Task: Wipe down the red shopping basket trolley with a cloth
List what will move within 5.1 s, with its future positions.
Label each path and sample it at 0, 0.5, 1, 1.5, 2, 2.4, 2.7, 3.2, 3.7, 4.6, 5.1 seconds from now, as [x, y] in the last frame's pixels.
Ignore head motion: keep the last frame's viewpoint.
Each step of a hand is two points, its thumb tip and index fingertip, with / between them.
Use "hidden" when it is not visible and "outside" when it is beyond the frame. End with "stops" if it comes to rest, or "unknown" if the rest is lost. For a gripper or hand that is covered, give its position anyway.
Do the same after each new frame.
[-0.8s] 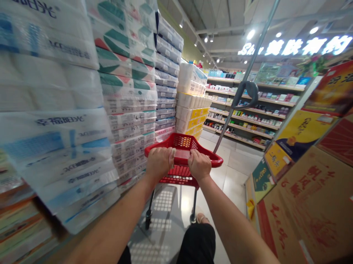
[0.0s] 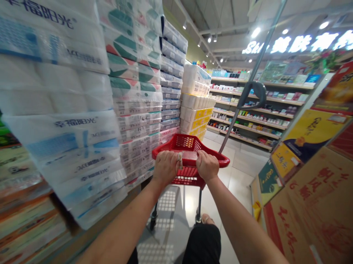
small white cloth: [179, 160] [181, 159] [171, 165] [173, 159] [176, 157] [178, 159] [181, 159] [186, 158] [187, 158] [194, 158] [194, 158]
left hand: [181, 156]/[178, 155] [180, 156]/[177, 157] [168, 169]/[172, 160] [174, 151]/[170, 156] [176, 153]/[173, 156] [178, 153]/[175, 156] [179, 152]/[176, 156] [185, 151]/[181, 153] [188, 150]/[183, 153] [194, 155]/[193, 151] [193, 153]/[190, 152]

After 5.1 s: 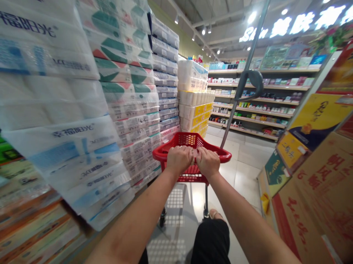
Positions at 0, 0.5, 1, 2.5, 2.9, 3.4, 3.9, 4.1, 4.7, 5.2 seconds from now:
small white cloth: [194, 156] [194, 156] [188, 155] [195, 151] [198, 150] [205, 153] [213, 157] [212, 159] [219, 157] [219, 154]
left hand: [191, 152]/[190, 150] [191, 152]/[190, 152] [179, 138]/[185, 131] [175, 150]/[173, 156] [174, 151]/[172, 157] [175, 152]/[172, 157] [175, 153]/[172, 159] [173, 153]/[170, 160] [170, 155]/[167, 161] [168, 154]/[165, 159]
right hand: [199, 153]/[198, 148] [199, 153]/[198, 148] [195, 147]/[193, 141] [195, 152]/[195, 147] [198, 153]/[197, 148] [206, 151]/[206, 151] [213, 155]/[212, 152] [212, 158]/[210, 154] [218, 154]/[217, 156] [222, 153]/[217, 153]

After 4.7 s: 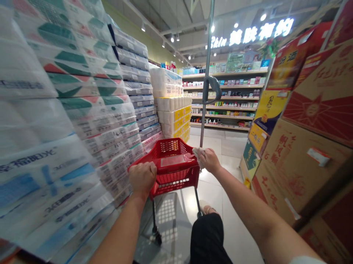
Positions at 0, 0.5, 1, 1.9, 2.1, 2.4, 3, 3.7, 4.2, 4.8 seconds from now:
small white cloth: [199, 156] [200, 154] [201, 156] [205, 160] [195, 159] [186, 158] [185, 157] [191, 159] [187, 156] [183, 153]
left hand: [153, 164]/[150, 171] [150, 164]/[148, 169] [178, 157]/[176, 159] [177, 158]/[175, 158] [176, 158]/[174, 158] [176, 158]/[173, 160] [178, 158]/[174, 160] [182, 157]/[178, 160] [167, 156]/[167, 160] [169, 157]/[167, 161]

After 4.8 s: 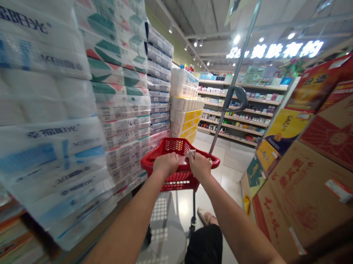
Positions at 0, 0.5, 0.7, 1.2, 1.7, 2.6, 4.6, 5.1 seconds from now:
small white cloth: [191, 154] [191, 155] [191, 158] [188, 162] [186, 157] [181, 154] [182, 162] [171, 163]
left hand: [177, 156]/[174, 159] [179, 157]/[175, 160] [179, 157]/[175, 160] [179, 157]/[175, 160] [180, 157]/[176, 161] [170, 161]/[166, 165] unknown
right hand: [191, 154]/[191, 157] [191, 157]/[190, 158] [191, 159]/[190, 157] [185, 162]/[183, 157] [184, 157]/[185, 160] [182, 151]/[184, 156] [180, 159]/[180, 162] [167, 164]/[167, 166]

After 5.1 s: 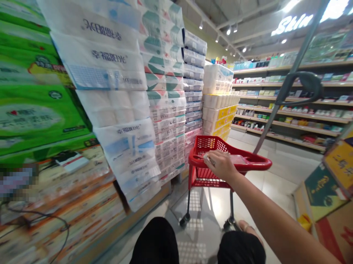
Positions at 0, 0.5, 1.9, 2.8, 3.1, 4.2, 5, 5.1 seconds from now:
small white cloth: [208, 158] [202, 157] [226, 165] [227, 166] [227, 166] [210, 157] stops
right hand: [205, 159]/[205, 161] [203, 165]/[200, 154] [203, 160]/[204, 162] [204, 162]/[205, 163] [204, 152]/[203, 147] [221, 149]/[222, 155] stops

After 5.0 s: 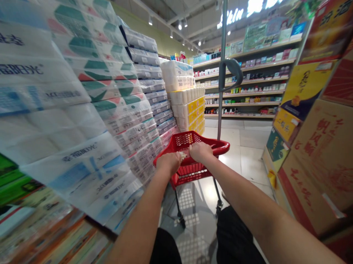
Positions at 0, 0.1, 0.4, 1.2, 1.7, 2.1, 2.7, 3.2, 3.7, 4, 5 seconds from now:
left hand: [179, 156]/[176, 162] [179, 156]/[176, 162] [179, 157]/[176, 163] [180, 159]/[177, 159] [181, 155]/[178, 158] [184, 152]/[184, 150] [162, 143]/[168, 132] [177, 155]/[174, 161] [177, 155]/[175, 161] [177, 156]/[176, 161] [173, 155]/[172, 161]
right hand: [190, 146]/[193, 151] [190, 146]/[193, 151] [191, 146]/[194, 151] [190, 146]/[193, 151] [191, 147]/[193, 152] [193, 145]/[194, 148] [180, 153]/[177, 145] [193, 157]/[189, 149] [185, 154]/[186, 152] [187, 153]/[188, 153] [184, 146]/[189, 152]

